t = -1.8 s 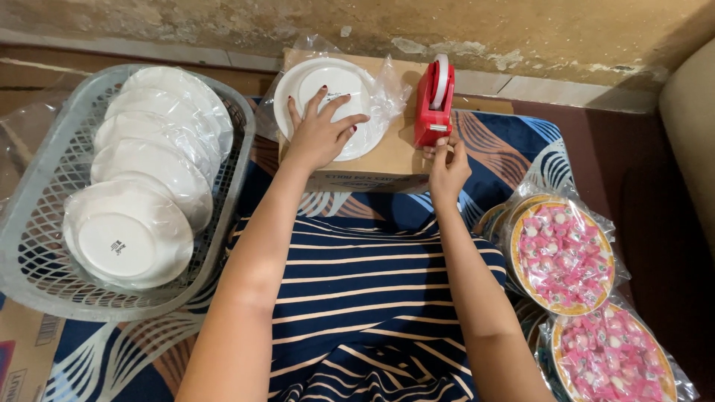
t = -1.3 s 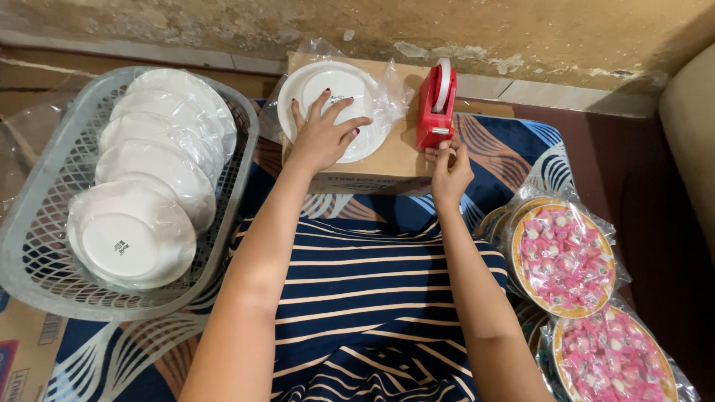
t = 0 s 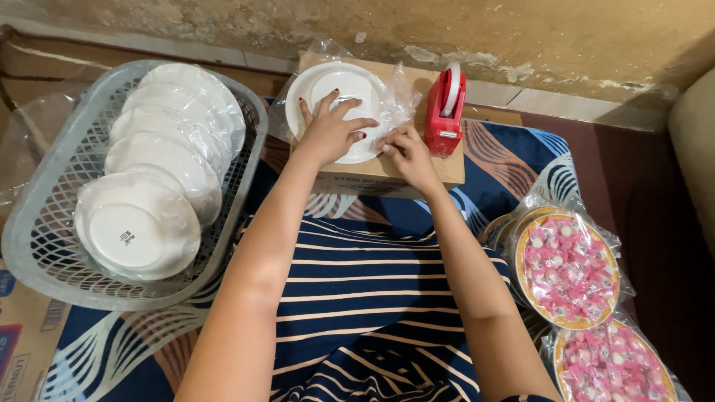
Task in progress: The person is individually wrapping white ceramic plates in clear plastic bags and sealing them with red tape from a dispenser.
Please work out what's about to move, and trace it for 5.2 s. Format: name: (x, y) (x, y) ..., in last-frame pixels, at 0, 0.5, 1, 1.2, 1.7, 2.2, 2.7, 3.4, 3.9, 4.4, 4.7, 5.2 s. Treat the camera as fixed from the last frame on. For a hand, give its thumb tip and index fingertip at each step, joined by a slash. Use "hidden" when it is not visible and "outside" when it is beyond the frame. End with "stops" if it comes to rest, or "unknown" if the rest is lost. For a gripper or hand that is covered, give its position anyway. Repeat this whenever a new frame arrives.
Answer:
white ceramic plate in clear plastic bag: (340, 112) (339, 112) (339, 112) (339, 112) (339, 112) (338, 115) (324, 98) (359, 112) (358, 109) stops
left hand: (363, 133)/(373, 127) (362, 132)/(373, 127) (362, 132)/(371, 126) (362, 131)/(372, 127) (361, 131)/(371, 128) (357, 140)/(369, 134) (317, 125)/(330, 87) (354, 149)/(353, 149) (371, 136)/(367, 126) (379, 131)/(380, 131) (378, 125)/(377, 125) (375, 128)/(349, 102)
right hand: (382, 147)/(379, 145) (395, 152)/(373, 143) (391, 147)/(373, 129) (382, 144)/(378, 130) (367, 141)/(376, 131) (385, 140)/(395, 137) (380, 160)/(393, 135) (379, 160)/(388, 158) (388, 151)/(407, 141) (376, 147)/(382, 130) (380, 141)/(398, 128) (372, 147)/(377, 120)

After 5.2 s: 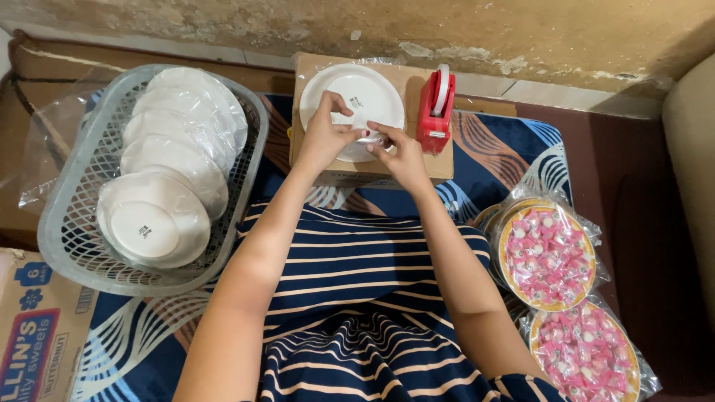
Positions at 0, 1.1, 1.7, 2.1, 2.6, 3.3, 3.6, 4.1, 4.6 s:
left hand: (367, 133)/(343, 109) (354, 137)/(352, 124) (356, 146)/(353, 142) (354, 137)/(348, 142) (351, 135)/(347, 136) (357, 144)/(352, 141) (356, 140)/(347, 141) (349, 143)/(339, 146) (349, 139)/(341, 148)
right hand: (365, 149)/(369, 125) (366, 157)/(368, 130) (369, 147)/(370, 140) (370, 146)/(376, 131) (371, 151)/(369, 137) (371, 148)/(372, 139) (369, 143)/(377, 141) stops

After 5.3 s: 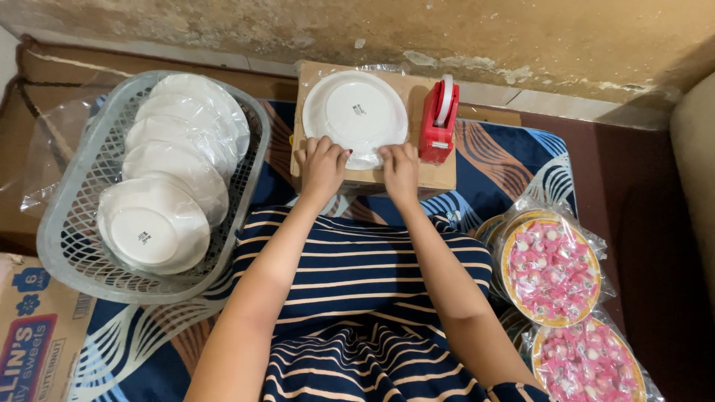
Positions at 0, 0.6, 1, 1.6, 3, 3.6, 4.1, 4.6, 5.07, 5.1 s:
left hand: (350, 152)/(343, 159) (345, 146)/(338, 129) (353, 152)/(347, 120) (355, 146)/(351, 127) stops
right hand: (383, 148)/(382, 154) (376, 153)/(380, 161) (373, 146)/(379, 151) (368, 155)/(371, 148) (447, 133)/(446, 134) (455, 135)/(454, 136) (455, 145)/(456, 146) (439, 159)/(440, 165) (438, 157)/(432, 163) (438, 158)/(432, 163)

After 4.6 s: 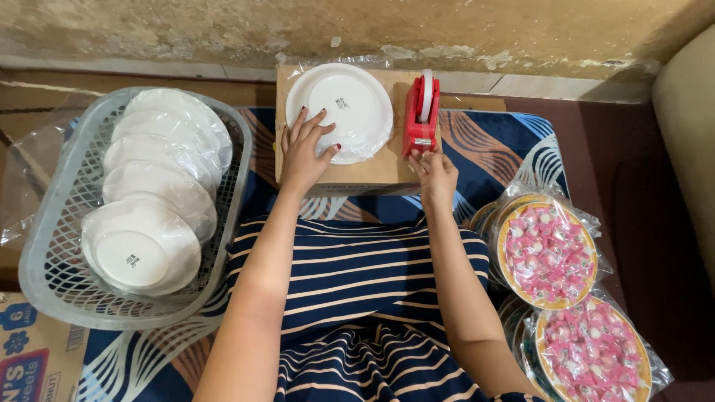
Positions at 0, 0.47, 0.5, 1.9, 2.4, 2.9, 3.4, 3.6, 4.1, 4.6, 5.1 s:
white ceramic plate in clear plastic bag: (340, 113) (338, 114) (338, 114) (338, 113) (339, 113) (339, 112) (338, 112) (337, 112) (337, 112) (337, 112) (324, 120)
right hand: (426, 153)/(428, 159) (424, 152)/(419, 157) (424, 153)/(419, 158) (434, 157)/(428, 161) (365, 165)/(357, 162) (345, 152)/(347, 145) (344, 147)/(349, 127) (344, 149)/(350, 126) (344, 139)/(347, 135) (343, 139)/(358, 117) (347, 128)/(360, 96)

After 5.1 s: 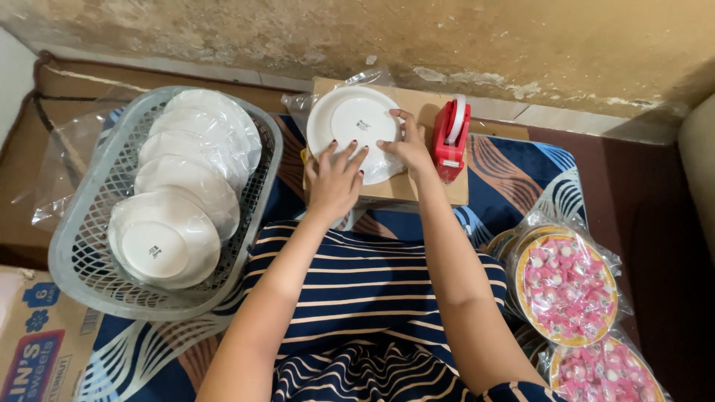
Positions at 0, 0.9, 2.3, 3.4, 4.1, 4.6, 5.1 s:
white ceramic plate in clear plastic bag: (356, 134) (358, 136) (369, 137) stops
left hand: (358, 171)/(367, 150) (359, 180)/(355, 153) (348, 178)/(353, 180) (365, 174)/(366, 177) (365, 175)/(367, 180) (365, 173)/(367, 179) (364, 168)/(368, 172)
right hand: (377, 144)/(392, 114) (390, 180)/(371, 147) (367, 204)/(368, 183) (376, 176)/(378, 168) (432, 172)/(427, 172) (463, 178)/(455, 189) (381, 194)/(388, 177)

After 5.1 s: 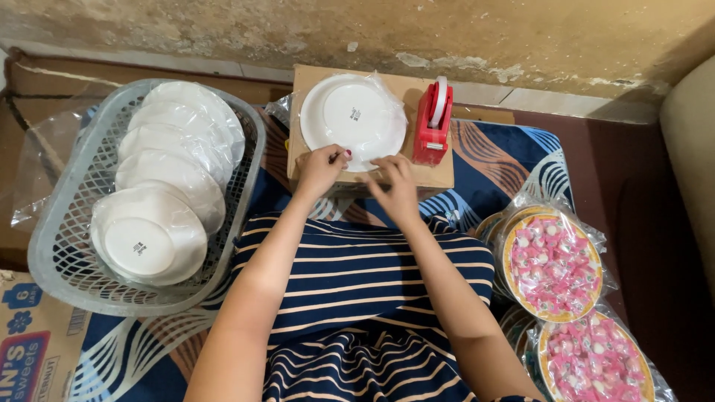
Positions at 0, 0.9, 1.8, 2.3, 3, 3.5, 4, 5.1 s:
left hand: (347, 153)/(351, 157) (342, 147)/(345, 152) (342, 150)/(344, 153) (344, 154)/(347, 157) (347, 165)/(345, 166) (346, 158)/(341, 165) (353, 165)/(351, 165) (358, 159)/(353, 131)
right hand: (366, 180)/(371, 162) (364, 191)/(366, 180) (360, 205)/(364, 206) (353, 174)/(353, 157) (358, 164)/(358, 165) (351, 170)/(360, 169) (365, 161)/(371, 162) (368, 162)/(377, 161)

